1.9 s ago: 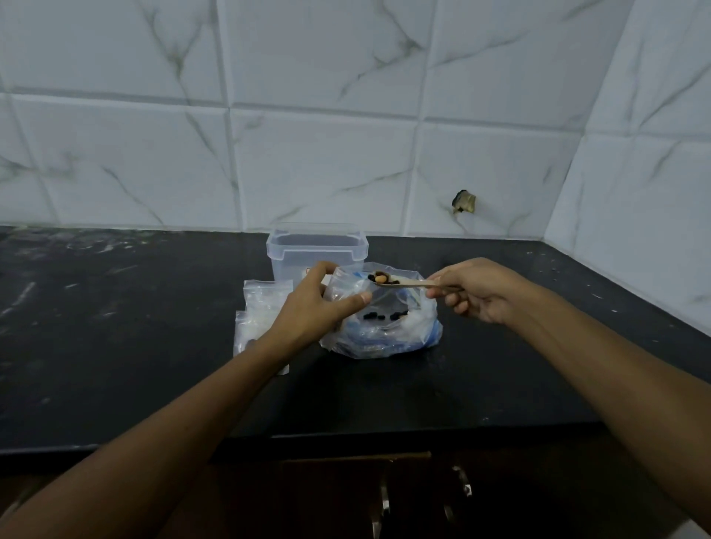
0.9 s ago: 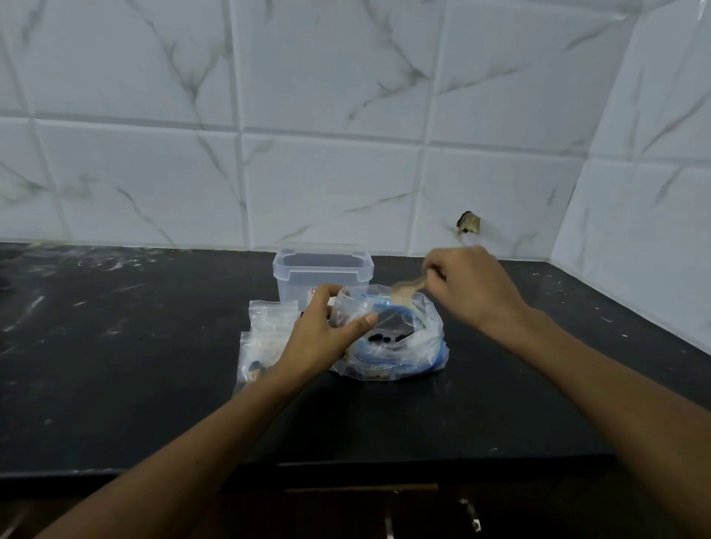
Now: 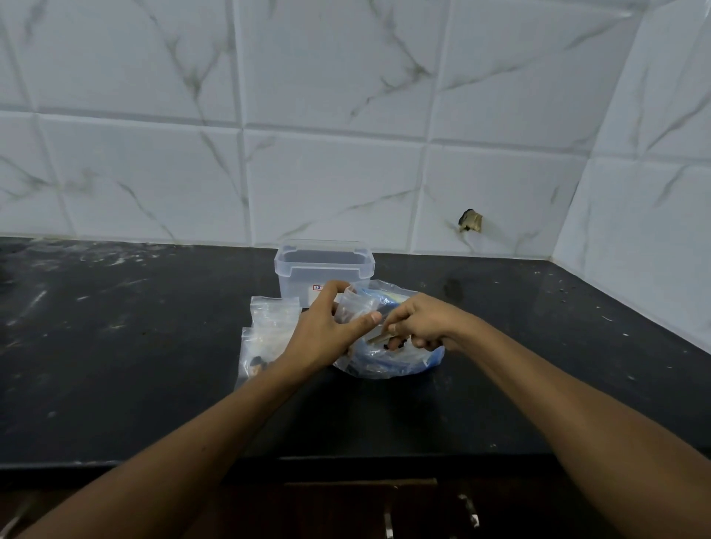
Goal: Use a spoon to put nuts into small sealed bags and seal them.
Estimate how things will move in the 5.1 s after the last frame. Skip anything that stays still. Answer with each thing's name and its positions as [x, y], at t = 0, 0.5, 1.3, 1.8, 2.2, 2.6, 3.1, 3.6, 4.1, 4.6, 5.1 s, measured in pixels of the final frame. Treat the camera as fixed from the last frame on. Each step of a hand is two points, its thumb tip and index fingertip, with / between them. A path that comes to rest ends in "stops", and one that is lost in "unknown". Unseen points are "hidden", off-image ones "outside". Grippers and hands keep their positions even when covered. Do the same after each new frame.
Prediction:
beige spoon: [380, 337] [390, 335] [403, 284] [361, 275] [406, 334] [393, 342] stops
small clear zip bag of nuts: [354, 310] [347, 311] [355, 311] [349, 305] [336, 299] [339, 296] [335, 305] [301, 321] [287, 334] [260, 367] [255, 375]
left hand: [376, 309]/[355, 289] [369, 309]/[350, 290] [383, 312]/[357, 293] [377, 306]/[347, 283] [361, 299]/[331, 277] [368, 291]/[328, 268] [332, 284]/[319, 270] [293, 288]/[297, 297] [285, 292]/[286, 302] [252, 323]/[255, 332] [242, 337]/[248, 342]
right hand: [394, 327]/[382, 332] [406, 326]/[396, 332] [429, 269]/[418, 276] [383, 261]/[377, 259] [419, 310]/[418, 321] [369, 266]/[392, 302] [351, 277]/[348, 289] [313, 289]/[314, 297] [292, 299]/[292, 304] [280, 326]/[279, 333] [273, 340]/[276, 343]

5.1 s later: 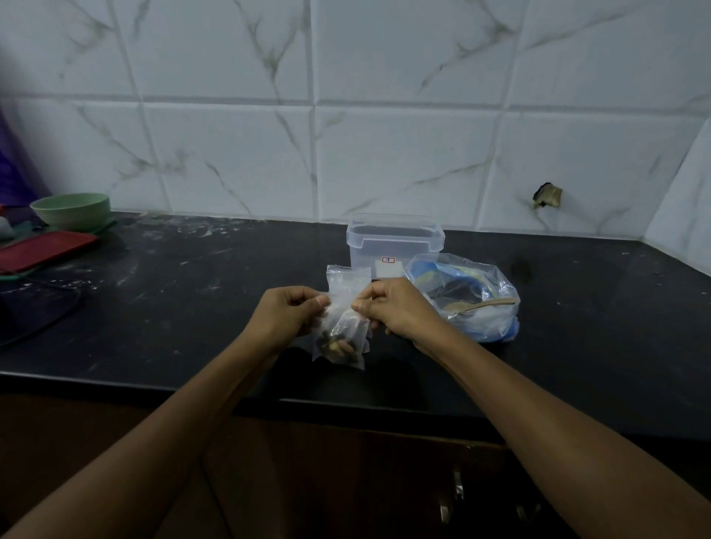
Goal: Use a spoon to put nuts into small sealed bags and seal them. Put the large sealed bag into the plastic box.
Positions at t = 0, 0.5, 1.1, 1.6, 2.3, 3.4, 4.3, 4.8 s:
beige spoon: [479, 304] [479, 304] [479, 304] [479, 304] [479, 292] [475, 373] stops
large clear zip bag with blue seal: [463, 299] [463, 299] [463, 299] [463, 299] [463, 299] [466, 301] [461, 298] [466, 284]
left hand: [325, 299]/[330, 304] [321, 305]/[325, 298] [336, 354]/[334, 317] [340, 324]/[333, 287] [376, 289]/[371, 254] [384, 273]/[383, 269] [422, 286]/[411, 285] [393, 273]/[395, 269]
right hand: [352, 304]/[355, 307] [337, 344]/[353, 286] [342, 345]/[353, 311] [405, 288]/[411, 287] [500, 285]/[498, 279] [507, 311]/[528, 326] [502, 291]/[505, 288] [509, 254]/[508, 278]

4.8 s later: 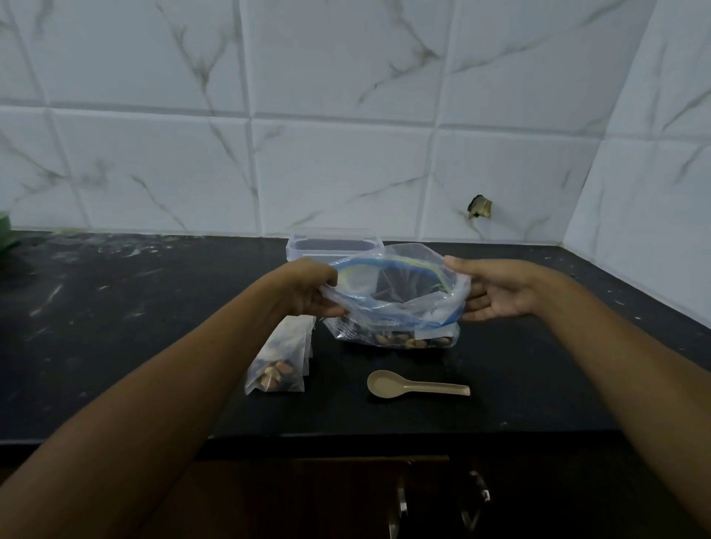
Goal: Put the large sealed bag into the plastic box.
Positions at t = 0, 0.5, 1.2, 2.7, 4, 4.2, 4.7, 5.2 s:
large clear zip bag with blue seal: [396, 300] [400, 301] [398, 295] [402, 295] [402, 292] [404, 292] [402, 283] [411, 288]
left hand: [332, 289]/[335, 285] [338, 277]/[345, 283] [348, 281]/[341, 281] [326, 256]/[321, 253] [336, 278]/[340, 277] [341, 291]/[343, 293] [321, 258]/[322, 252] [487, 238]/[471, 214]
right hand: [440, 266]/[442, 289] [453, 296]/[445, 296] [464, 262]/[471, 266] [478, 256]/[474, 248] [345, 249]/[354, 242] [341, 247]/[354, 245] [468, 174]/[461, 182] [471, 271]/[467, 269]

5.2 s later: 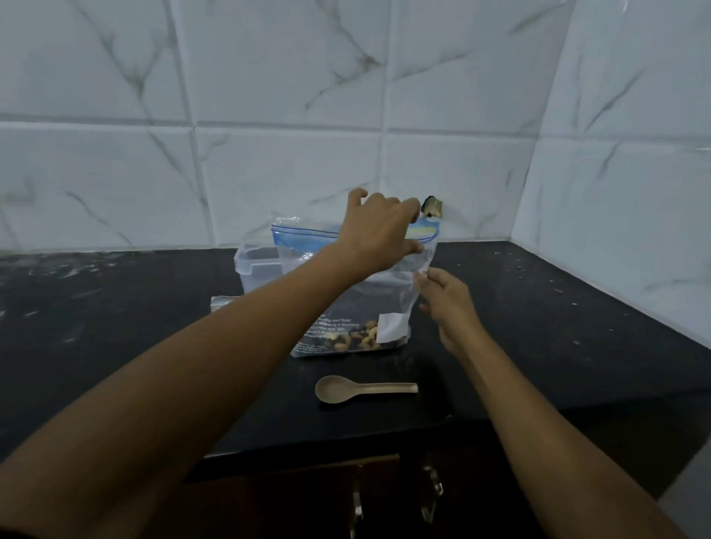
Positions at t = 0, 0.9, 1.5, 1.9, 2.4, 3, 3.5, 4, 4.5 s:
left hand: [425, 239]/[409, 216] [441, 212]/[414, 217] [370, 181]/[362, 175] [261, 279]/[270, 261] [290, 272]/[293, 273] [296, 271]/[291, 279] [295, 281]/[290, 289] [290, 286]/[286, 293] [288, 285]/[285, 292]
right hand: [415, 270]/[413, 269] [402, 296]/[402, 290] [426, 258]/[449, 239] [269, 243]/[277, 215] [276, 255]/[271, 215] [280, 232]/[267, 220] [294, 212]/[300, 219] [288, 208]/[300, 203] [321, 221]/[319, 224]

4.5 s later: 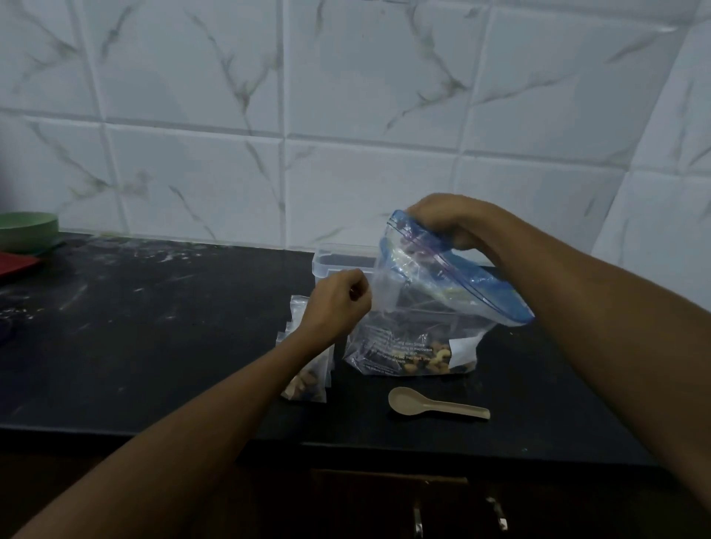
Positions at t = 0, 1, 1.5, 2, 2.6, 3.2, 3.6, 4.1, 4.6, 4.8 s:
large clear zip bag with blue seal: [428, 303] [428, 310] [430, 312] [430, 312] [430, 299] [435, 286] [441, 286] [439, 286] [435, 287] [432, 286]
left hand: [367, 293]/[364, 300] [358, 306]/[357, 309] [363, 303]/[362, 308] [360, 305]/[358, 308] [390, 228]/[392, 212] [365, 197]/[371, 202] [362, 195]/[368, 202] [365, 200]/[370, 203] [354, 186]/[366, 194] [352, 193]/[370, 183]
right hand: [408, 236]/[408, 239] [406, 245]/[388, 239] [390, 265]/[393, 259] [405, 230]/[402, 232] [427, 230]/[426, 235] [539, 241]/[539, 236] [536, 223]/[530, 212] [535, 226]/[531, 221] [536, 224]/[531, 219] [530, 229]/[525, 219]

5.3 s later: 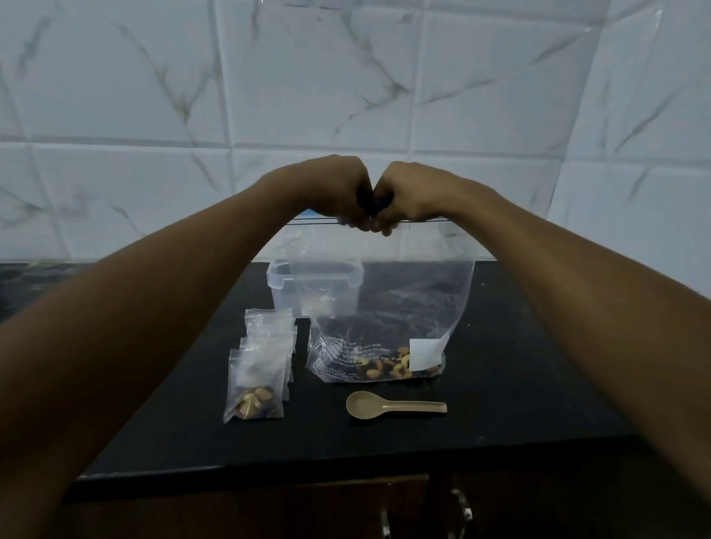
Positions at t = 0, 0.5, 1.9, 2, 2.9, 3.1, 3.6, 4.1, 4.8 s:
large clear zip bag with blue seal: [382, 291] [384, 290] [382, 294] [380, 295] [376, 316] [377, 320] [373, 327] [375, 324] [358, 243]
left hand: [366, 222]/[360, 222] [323, 217]/[319, 220] [286, 223]/[287, 216] [287, 220]/[294, 223] [294, 256]/[299, 259] [313, 266]/[310, 275] [309, 277]/[312, 291] [309, 290]/[310, 297] [285, 217]/[291, 219]
right hand: [376, 227]/[376, 227] [414, 224]/[418, 227] [471, 224]/[465, 220] [467, 223]/[459, 225] [445, 259]/[437, 253] [442, 282]/[438, 263] [434, 314]/[434, 283] [438, 298]/[437, 294] [421, 228]/[422, 228]

